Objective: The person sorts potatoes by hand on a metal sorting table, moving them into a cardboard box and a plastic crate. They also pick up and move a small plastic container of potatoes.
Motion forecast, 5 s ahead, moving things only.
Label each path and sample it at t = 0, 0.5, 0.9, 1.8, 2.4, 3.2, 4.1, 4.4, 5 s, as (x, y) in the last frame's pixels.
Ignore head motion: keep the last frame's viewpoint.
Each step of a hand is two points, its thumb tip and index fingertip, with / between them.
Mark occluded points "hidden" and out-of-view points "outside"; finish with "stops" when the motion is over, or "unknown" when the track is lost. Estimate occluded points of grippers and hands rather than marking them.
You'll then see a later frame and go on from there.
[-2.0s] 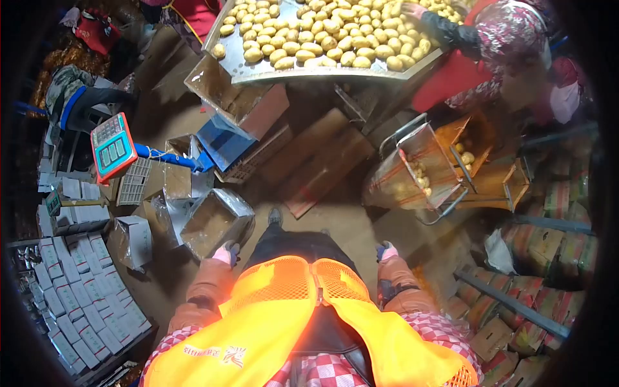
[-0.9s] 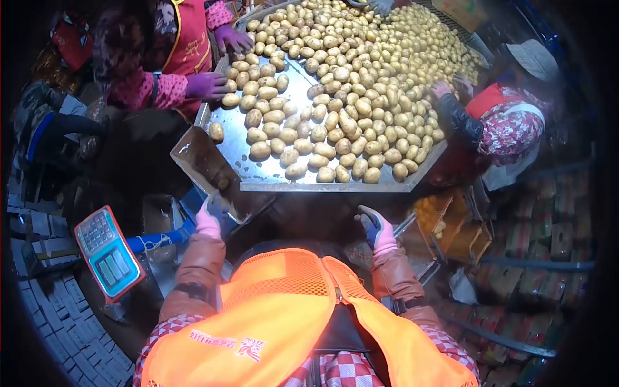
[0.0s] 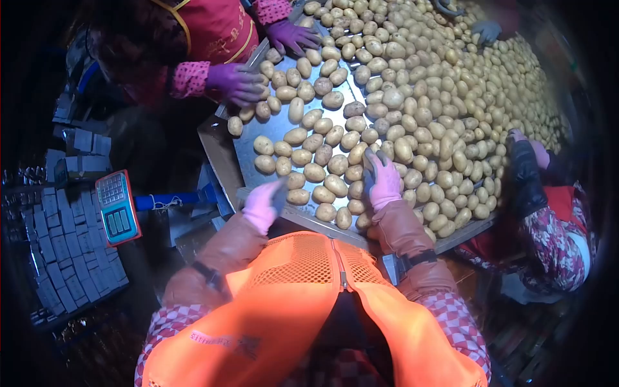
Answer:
left hand: (285, 196)/(286, 180) (250, 174)/(244, 154) (234, 200)/(229, 199) (279, 170)/(281, 151) (277, 157)/(270, 138) (333, 143)/(339, 123) (287, 169)/(285, 149) (271, 171)/(274, 150) (310, 138)/(307, 112)
right hand: (367, 172)/(368, 152) (372, 173)/(380, 154) (372, 179)/(383, 157) (397, 185)/(407, 168) (430, 150)/(424, 149) (398, 159)/(410, 148) (404, 113)/(401, 112) (373, 122)/(378, 110) (418, 203)/(423, 193)

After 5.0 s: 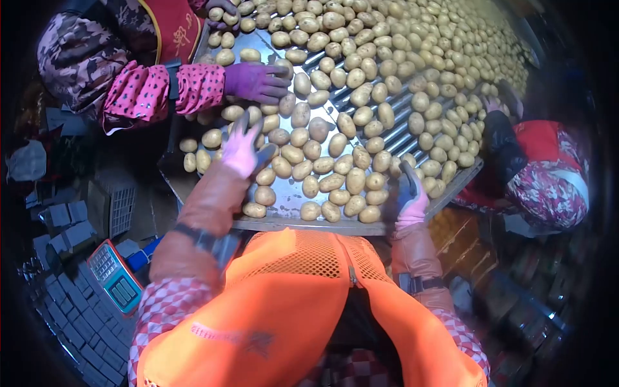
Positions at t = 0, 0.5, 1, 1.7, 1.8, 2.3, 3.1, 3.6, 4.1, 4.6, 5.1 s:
left hand: (268, 144)/(256, 117) (297, 174)/(301, 149) (303, 189)/(311, 168) (261, 175)/(243, 155) (276, 169)/(256, 144) (252, 175)/(248, 153) (285, 184)/(289, 153) (251, 176)/(244, 156) (244, 161)/(240, 148) (259, 163)/(252, 144) (247, 156)/(242, 138)
right hand: (400, 176)/(402, 163) (342, 153)/(347, 138) (378, 130)/(382, 114) (353, 119)/(351, 100) (350, 122)/(346, 101) (364, 119)/(355, 103) (465, 250)/(463, 243) (389, 157)/(387, 145) (344, 112)/(352, 94) (390, 178)/(402, 157) (382, 113)/(384, 108)

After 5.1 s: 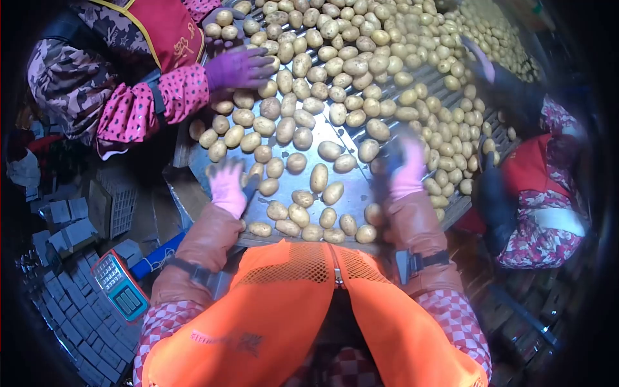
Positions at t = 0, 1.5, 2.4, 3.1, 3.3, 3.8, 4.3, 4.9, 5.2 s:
handful of yellow potatoes: hidden hidden hidden (363, 218) (364, 236) (342, 241) (372, 247) (415, 304) hidden
left hand: (253, 179)/(248, 162) (273, 186)/(273, 164) (268, 189)/(265, 167) (327, 231)/(331, 218) (321, 232)/(315, 211) (282, 197)/(275, 173) (318, 188)/(321, 159) (298, 209)/(309, 184) (317, 229)/(326, 202)
right hand: (391, 144)/(393, 138) (404, 165)/(407, 150) (377, 179)/(376, 172) (362, 210)/(352, 197) (378, 223)/(351, 215) (338, 249)/(331, 233) (379, 245)/(373, 228) (426, 306)/(426, 294) (432, 292)/(427, 280)

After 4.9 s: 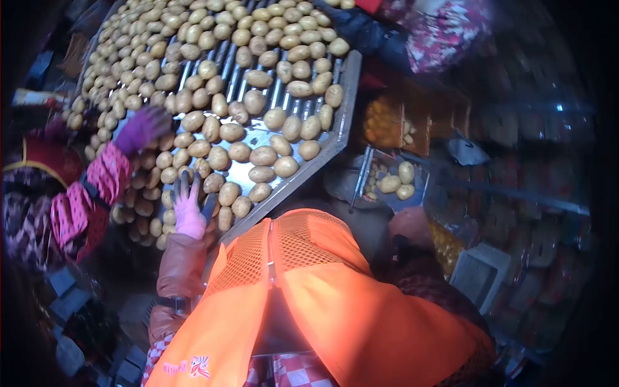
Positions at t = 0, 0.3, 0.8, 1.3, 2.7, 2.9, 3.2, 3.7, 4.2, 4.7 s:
oval yellow potato: hidden hidden hidden hidden (207, 144) (258, 143) (282, 97) (244, 108) (382, 186) hidden
left hand: (211, 199)/(197, 174) (233, 199)/(216, 174) (194, 221)/(183, 204) (167, 226)/(160, 215) (184, 136)/(174, 125) (190, 172)/(184, 152) (194, 187)/(181, 171) (207, 140)/(194, 118) (197, 189)/(183, 171) (223, 196)/(210, 171)
right hand: (411, 174)/(401, 164) (409, 158)/(395, 152) (247, 112)/(244, 108) (236, 146)/(228, 123) (203, 153)/(190, 139) (244, 132)/(245, 141) (282, 106)/(278, 97) (250, 117)/(244, 104) (384, 173)/(375, 168) (371, 174)/(368, 168)

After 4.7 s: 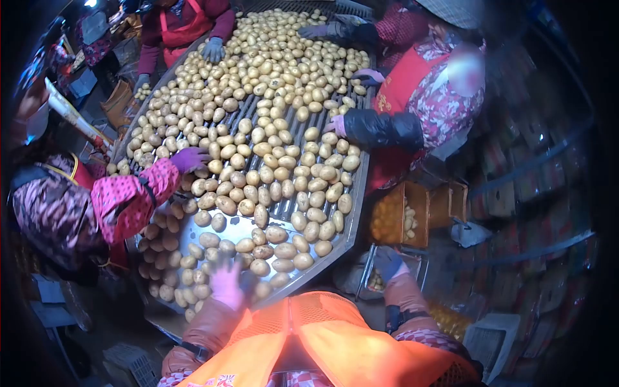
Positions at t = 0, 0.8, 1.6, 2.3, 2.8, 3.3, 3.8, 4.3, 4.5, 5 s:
handful of small potatoes: hidden hidden hidden hidden hidden hidden (322, 72) (321, 59) hidden hidden
left hand: (249, 278)/(241, 256) (228, 296)/(207, 276) (213, 226)/(201, 210) (237, 260)/(219, 240) (224, 269)/(201, 254) (204, 229)/(185, 222) (244, 202)/(227, 184) (243, 205)/(226, 184) (238, 207)/(225, 189) (239, 207)/(224, 191)
right hand: (375, 267)/(372, 262) (259, 252)/(249, 236) (260, 240)/(253, 231) (264, 228)/(254, 223) (274, 230)/(263, 224) (268, 232)/(259, 225) (316, 72)/(314, 78) (316, 62)/(323, 58) (303, 67)/(303, 63) (302, 66)/(298, 64)

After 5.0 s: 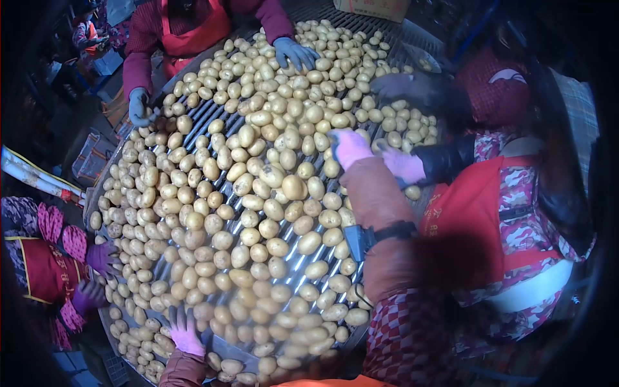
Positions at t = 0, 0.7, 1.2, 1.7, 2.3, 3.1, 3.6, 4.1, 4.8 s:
handful of small potatoes: hidden hidden (412, 94) (386, 80) (375, 68) stops
right hand: (334, 143)/(328, 135) (327, 146)/(323, 128) (376, 103)/(373, 89) (320, 133)/(307, 125) (292, 159)/(278, 155) (333, 155)/(320, 138) (349, 111)/(357, 116) (253, 245)/(246, 232) (259, 288)/(249, 274)

